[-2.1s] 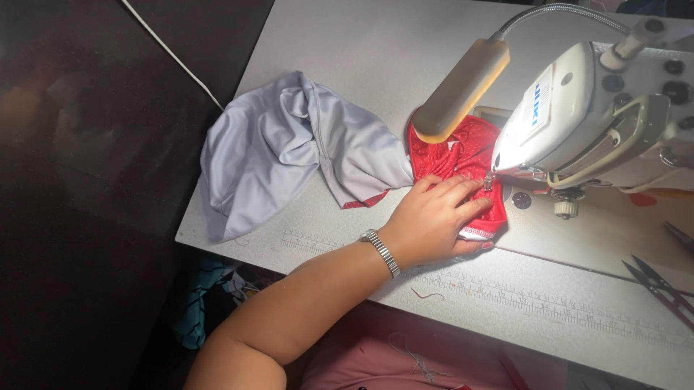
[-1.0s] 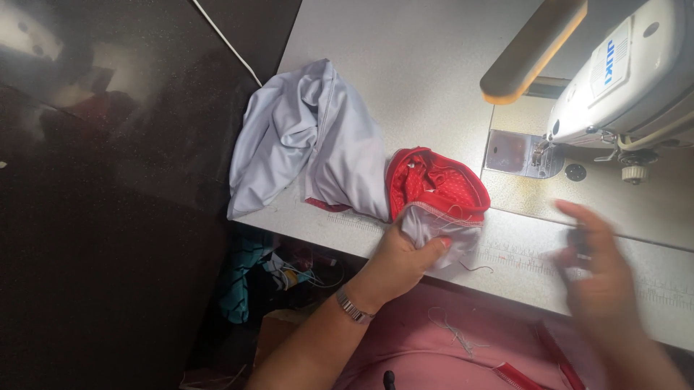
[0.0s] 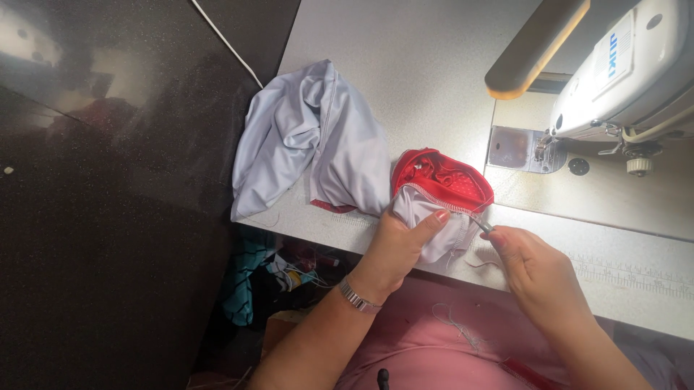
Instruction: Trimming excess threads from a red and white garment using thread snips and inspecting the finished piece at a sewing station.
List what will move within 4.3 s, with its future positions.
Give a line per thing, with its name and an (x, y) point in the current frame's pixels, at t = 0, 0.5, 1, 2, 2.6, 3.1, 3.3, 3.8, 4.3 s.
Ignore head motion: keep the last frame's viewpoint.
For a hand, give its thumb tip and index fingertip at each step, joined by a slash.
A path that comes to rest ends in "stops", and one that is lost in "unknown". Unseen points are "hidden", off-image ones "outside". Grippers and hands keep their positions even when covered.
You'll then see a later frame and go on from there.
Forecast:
red and black thread snips: (488, 230) (487, 225) (479, 221) (538, 232) (500, 264) (489, 254) (493, 254) (485, 249) (484, 245)
left hand: (446, 211)/(446, 203) (444, 214)/(446, 204) (446, 215)/(448, 204) (467, 248)/(461, 225) (474, 261)/(477, 274) (465, 258)/(474, 271) (467, 259)/(474, 272) (467, 260)/(472, 274) (462, 258)/(470, 277)
right hand: (499, 236)/(482, 241) (496, 231)/(488, 243) (486, 228)/(482, 229) (554, 236)/(523, 232) (505, 277)/(502, 279) (493, 270)/(496, 274) (502, 266)/(503, 281) (490, 264)/(494, 270) (490, 257)/(503, 277)

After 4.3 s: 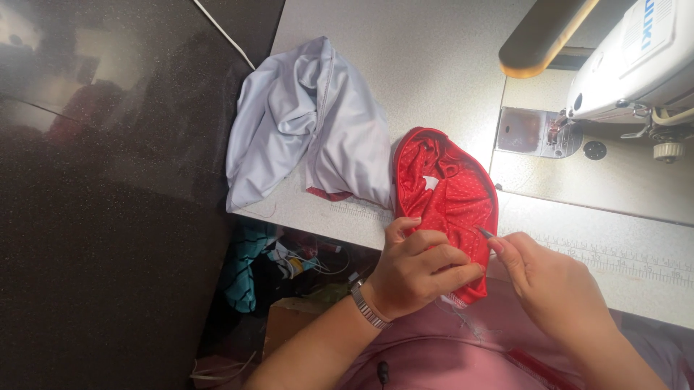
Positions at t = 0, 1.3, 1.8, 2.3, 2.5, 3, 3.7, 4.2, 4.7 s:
red and white garment: (363, 163) (369, 169) (373, 172) stops
red and black thread snips: (491, 237) (520, 226) (517, 230) (500, 236) (522, 237) (504, 235) (503, 233) (508, 229) (529, 231)
left hand: (467, 252)/(475, 272) (477, 221)/(491, 206) (473, 221)/(488, 204) (475, 223)/(487, 209) (484, 221)/(477, 197) (483, 221)/(486, 207) (479, 220)/(486, 210) (484, 224)/(491, 215) (478, 224)/(484, 211)
right hand: (496, 247)/(509, 268) (522, 238)/(508, 224) (522, 241)/(507, 233) (506, 245)/(493, 239) (519, 249)/(507, 226) (509, 255)/(513, 234) (511, 249)/(509, 242) (510, 249)/(518, 231) (530, 246)/(530, 225)

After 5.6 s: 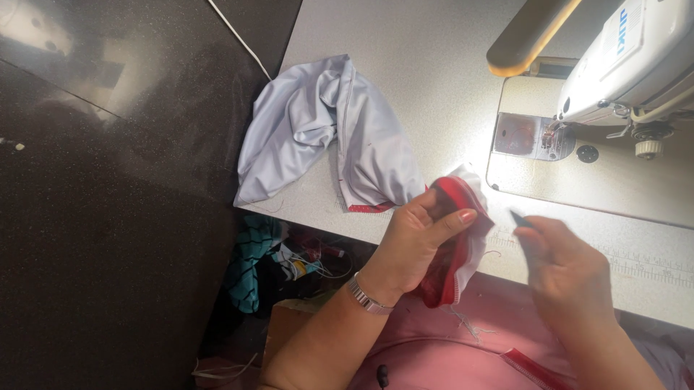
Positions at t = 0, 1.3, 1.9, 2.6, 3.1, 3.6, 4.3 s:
red and black thread snips: (524, 224) (509, 239) (502, 227) (508, 223) (507, 221) (556, 205) (550, 211)
left hand: (471, 216)/(472, 203) (475, 193)/(457, 180) (482, 197)/(475, 208) (482, 205)/(475, 192) (485, 208)/(484, 202) (481, 211)/(475, 202) (476, 198)/(479, 207)
right hand: (525, 234)/(523, 226) (499, 254)/(506, 231) (501, 244)/(505, 229) (505, 240)/(512, 228) (505, 236)/(506, 240) (554, 215)/(543, 208) (524, 228)/(534, 243)

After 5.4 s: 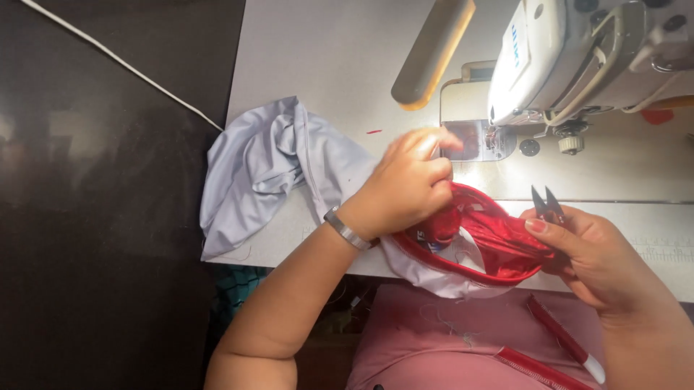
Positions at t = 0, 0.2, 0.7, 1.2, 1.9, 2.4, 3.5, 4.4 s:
red and white garment: (349, 182) (352, 185) (356, 190) (348, 185) (358, 200) (355, 209) (340, 203) (343, 196)
red and black thread snips: (551, 212) (539, 206) (539, 210) (541, 213) (595, 203) (632, 195) stops
left hand: (443, 182)/(437, 183) (470, 188)/(451, 179) (479, 232)/(448, 189) (452, 230)/(444, 186) (426, 246)/(389, 263) (460, 255)/(440, 254) (433, 232)/(436, 233) (381, 239)/(370, 241)
right hand: (529, 224)/(519, 223) (520, 217)/(509, 209) (513, 216)/(509, 212) (515, 223)/(510, 213) (600, 188)/(627, 162) (503, 200)/(496, 210) (465, 241)/(462, 215) (472, 236)/(471, 221)

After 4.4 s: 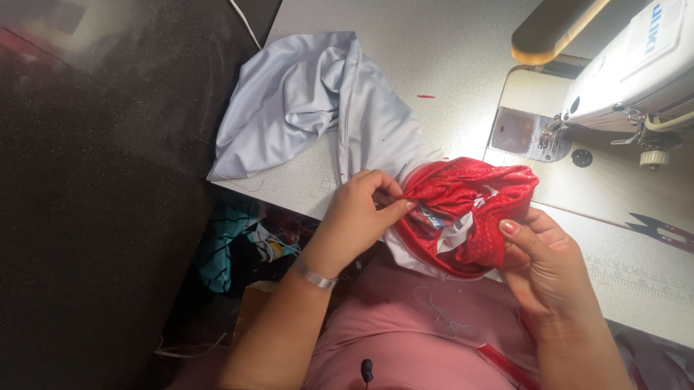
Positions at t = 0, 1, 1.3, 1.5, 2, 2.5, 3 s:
red and white garment: (382, 149) (382, 159) (382, 158) (395, 171) outside outside hidden
left hand: (411, 204)/(398, 204) (431, 237)/(447, 179) (422, 242)/(437, 173) (488, 346)/(517, 255) outside outside outside
right hand: (504, 227)/(506, 212) (493, 232)/(510, 189) (493, 232)/(508, 195) (471, 336)/(465, 244) unknown

